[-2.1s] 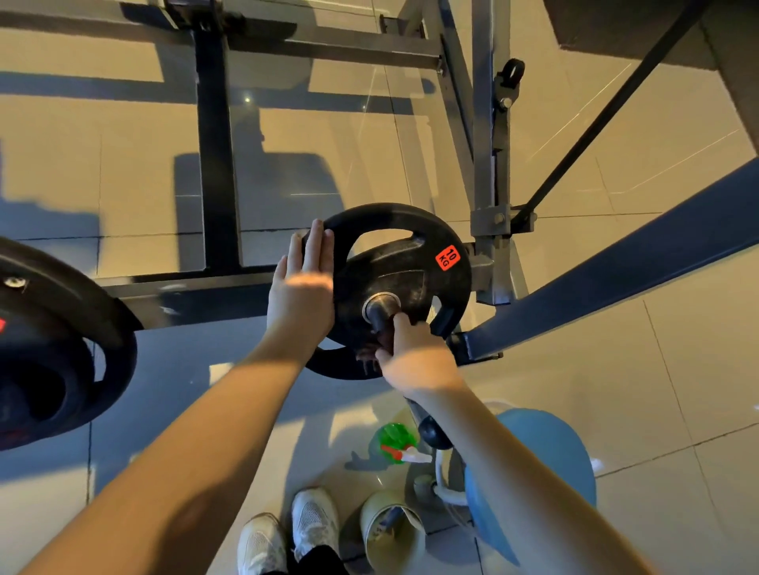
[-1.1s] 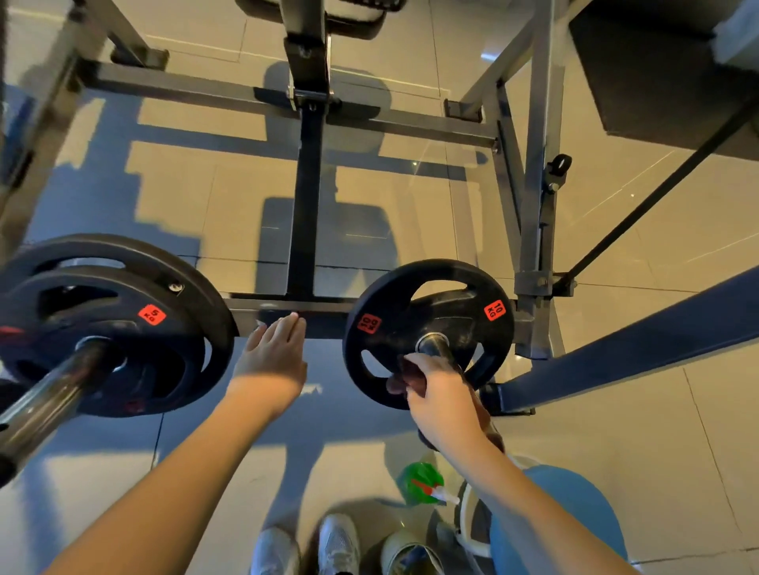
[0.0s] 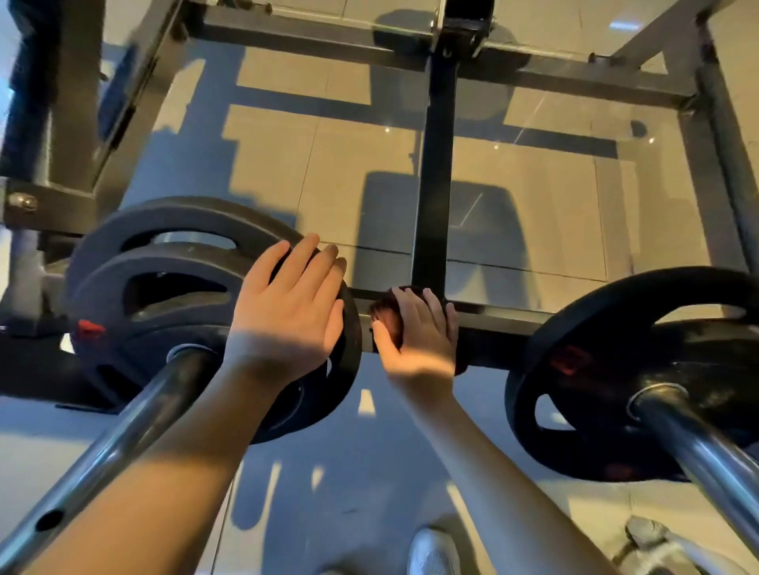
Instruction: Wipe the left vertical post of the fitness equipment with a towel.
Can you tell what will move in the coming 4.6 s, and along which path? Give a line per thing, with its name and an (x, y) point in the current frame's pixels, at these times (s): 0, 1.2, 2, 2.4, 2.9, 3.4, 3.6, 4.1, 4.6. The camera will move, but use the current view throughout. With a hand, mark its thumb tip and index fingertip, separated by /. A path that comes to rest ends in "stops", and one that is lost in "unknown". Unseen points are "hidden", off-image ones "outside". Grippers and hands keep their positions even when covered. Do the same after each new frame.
dark red towel: (397, 320) (401, 313) (396, 316) (408, 316) (405, 324) (414, 326) (402, 323) (425, 329) (432, 337)
right hand: (381, 318)/(393, 294) (385, 321)/(389, 307) (378, 315)/(388, 304) (375, 295)/(381, 289) (384, 275)/(388, 296) (384, 309)/(392, 298) (371, 311)/(375, 293) (396, 343)/(387, 315) (409, 355)/(391, 327)

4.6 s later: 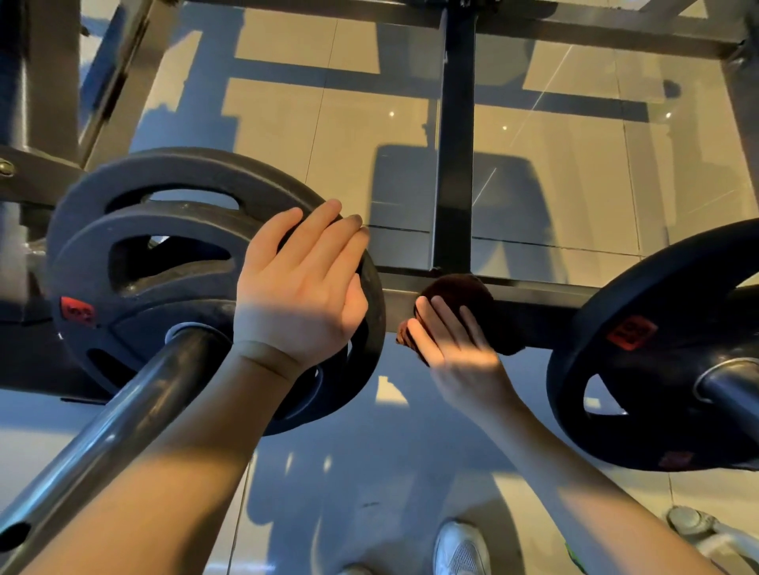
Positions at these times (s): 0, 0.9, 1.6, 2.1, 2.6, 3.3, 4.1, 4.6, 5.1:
dark red towel: (463, 313) (445, 310) (459, 297) (429, 296) (441, 305) (472, 308) (452, 304) (407, 331) (127, 402)
left hand: (346, 254)/(353, 222) (344, 254)/(351, 222) (346, 256)/(354, 221) (353, 255)/(354, 223) (349, 256)/(355, 223) (345, 256)/(351, 222) (343, 255)/(345, 225) (193, 354)/(202, 297) outside/(19, 385)
right hand: (436, 334)/(415, 304) (425, 299)/(437, 265) (439, 263)/(446, 259) (392, 265)/(391, 259) (396, 298)/(402, 264) (450, 301)/(459, 271) (436, 300)/(439, 276) (408, 296)/(410, 260) (111, 396)/(101, 351)

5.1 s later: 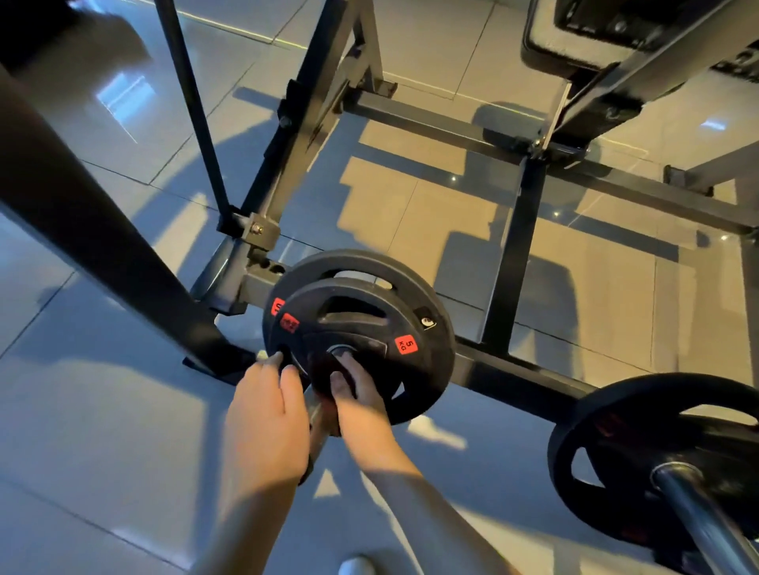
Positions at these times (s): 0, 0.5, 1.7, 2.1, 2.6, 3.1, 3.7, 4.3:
dark red towel: (327, 382) (326, 399) (332, 366) (333, 366) (341, 373) (321, 367) (318, 367) (316, 394)
left hand: (284, 366)/(296, 360) (289, 367)/(303, 361) (304, 300)/(298, 255) (311, 295)/(311, 265) (316, 296)/(313, 265) stops
right hand: (322, 376)/(320, 352) (320, 389)/(328, 365) (327, 370)/(344, 361) (329, 371)/(348, 365) (365, 349)/(342, 364) (311, 350)/(340, 361) (305, 333)/(341, 358) (309, 363)/(352, 373)

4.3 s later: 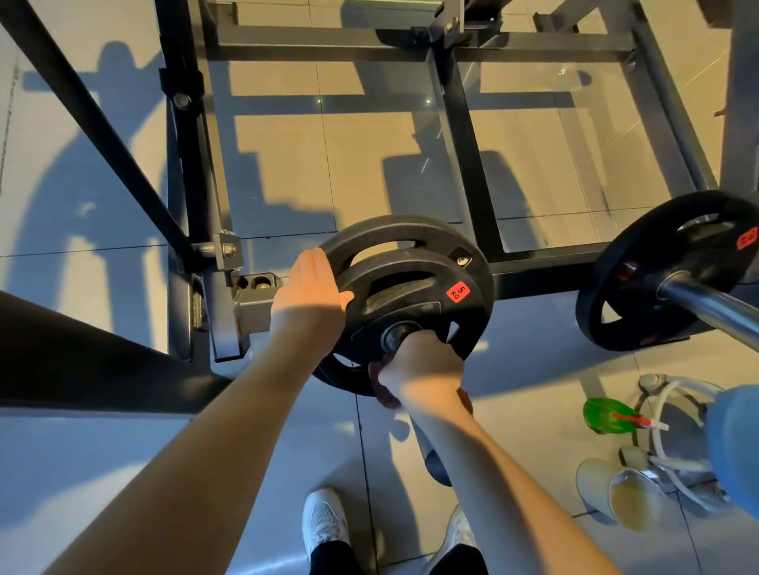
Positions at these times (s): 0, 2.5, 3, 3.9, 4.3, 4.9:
dark red towel: (397, 382) (406, 392) (390, 379) (399, 398) (402, 405) (400, 364)
right hand: (376, 358)/(416, 344) (391, 398)/(383, 351) (380, 381)/(383, 350) (398, 385)/(403, 361) (397, 394)/(395, 361) (389, 393)/(384, 370)

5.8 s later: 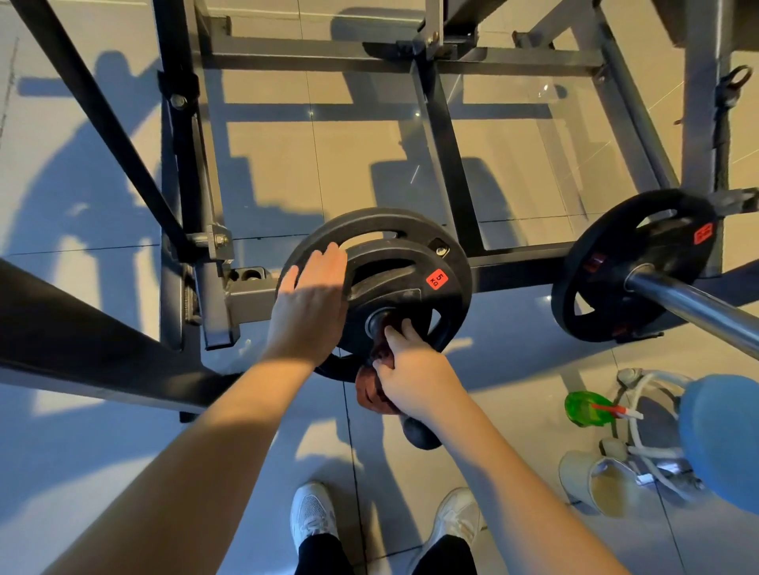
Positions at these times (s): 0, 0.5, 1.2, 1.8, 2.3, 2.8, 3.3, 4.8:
dark red towel: (379, 370) (380, 363) (385, 364) (380, 346) (390, 347) (385, 373) (387, 370) hidden
left hand: (335, 298)/(335, 254) (331, 305)/(339, 256) (331, 296)/(343, 256) (335, 291)/(348, 258) (339, 287)/(351, 265) (336, 292)/(350, 264) (335, 300)/(335, 291) unknown
right hand: (375, 353)/(382, 321) (379, 350)/(382, 331) (371, 390)/(361, 367) (373, 351)/(363, 326) (379, 370)/(371, 348) (384, 389)/(377, 361) (385, 381)/(381, 358) unknown

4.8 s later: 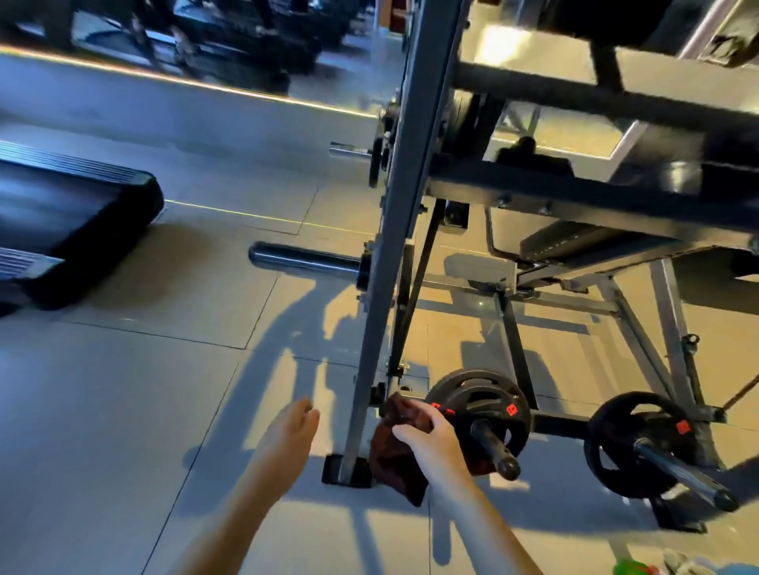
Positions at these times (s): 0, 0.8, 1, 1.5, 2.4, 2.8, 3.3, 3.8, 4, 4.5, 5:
dark red towel: (401, 448) (301, 326) (270, 320) (189, 264) (293, 256) (304, 284) (321, 334) (358, 379) (369, 390) (361, 409) (360, 382)
left hand: (313, 412)/(325, 414) (257, 242)/(267, 229) (253, 239)/(267, 240) (206, 216)/(225, 218) (296, 222)/(296, 226) (318, 276)/(322, 283) (346, 324)/(359, 327) (354, 357)/(361, 364) (358, 358)/(366, 363) (352, 360)/(366, 359) (352, 349)/(365, 353)
right hand: (395, 431)/(397, 409) (302, 311)/(303, 296) (263, 309)/(271, 301) (195, 258)/(196, 255) (304, 252)/(299, 255) (312, 285)/(314, 286) (330, 337)/(333, 333) (360, 377)/(369, 379) (364, 382)/(370, 387) (360, 400)/(365, 404) (356, 362)/(369, 370)

